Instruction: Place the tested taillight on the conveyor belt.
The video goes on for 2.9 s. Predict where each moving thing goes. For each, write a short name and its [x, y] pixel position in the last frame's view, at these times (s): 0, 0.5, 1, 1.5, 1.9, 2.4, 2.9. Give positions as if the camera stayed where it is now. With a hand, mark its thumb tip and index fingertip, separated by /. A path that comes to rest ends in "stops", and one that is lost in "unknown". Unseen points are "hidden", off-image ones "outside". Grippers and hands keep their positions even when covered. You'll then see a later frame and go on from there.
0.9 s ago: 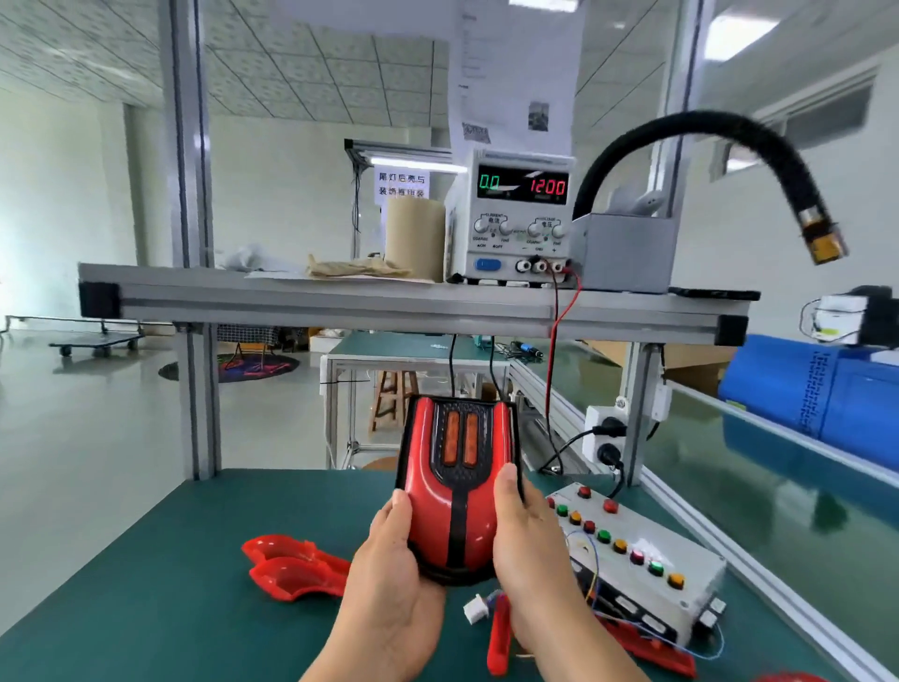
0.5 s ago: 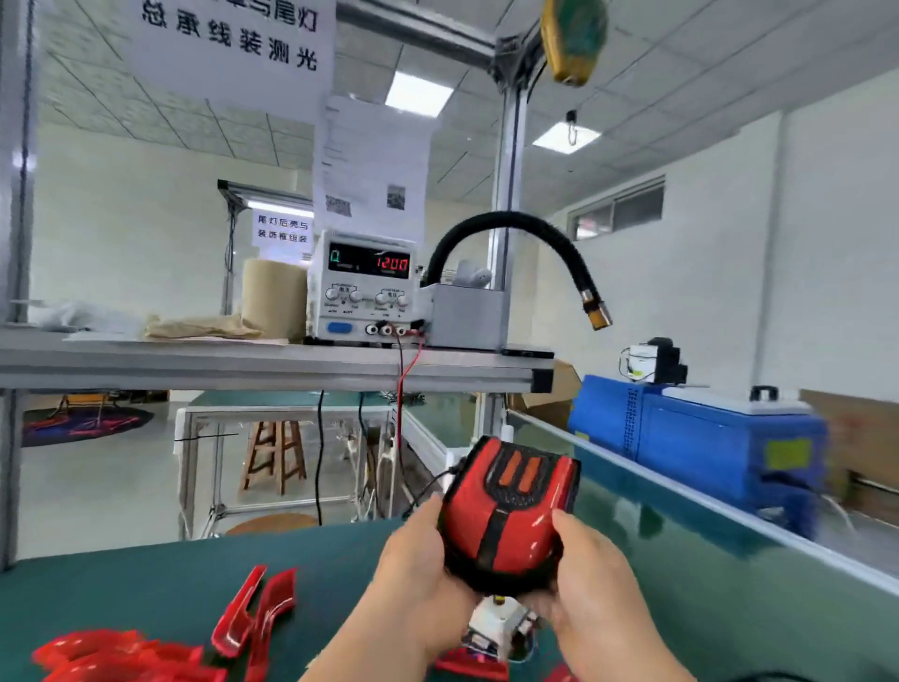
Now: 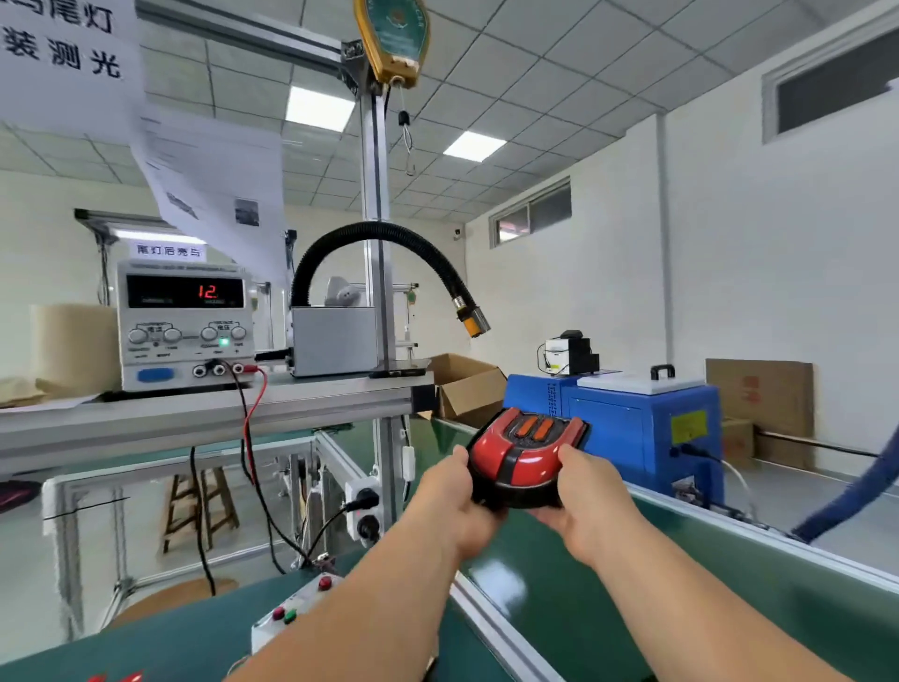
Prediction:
red and black taillight: [523, 454] [513, 468] [517, 457] [773, 514] outside outside outside
left hand: [465, 442]/[501, 447] [459, 466]/[487, 471] [470, 458]/[494, 468] [679, 512]/[705, 522] outside outside outside
right hand: [554, 451]/[539, 448] [545, 456]/[529, 458] [548, 455]/[534, 452] [854, 511]/[814, 496] outside outside outside

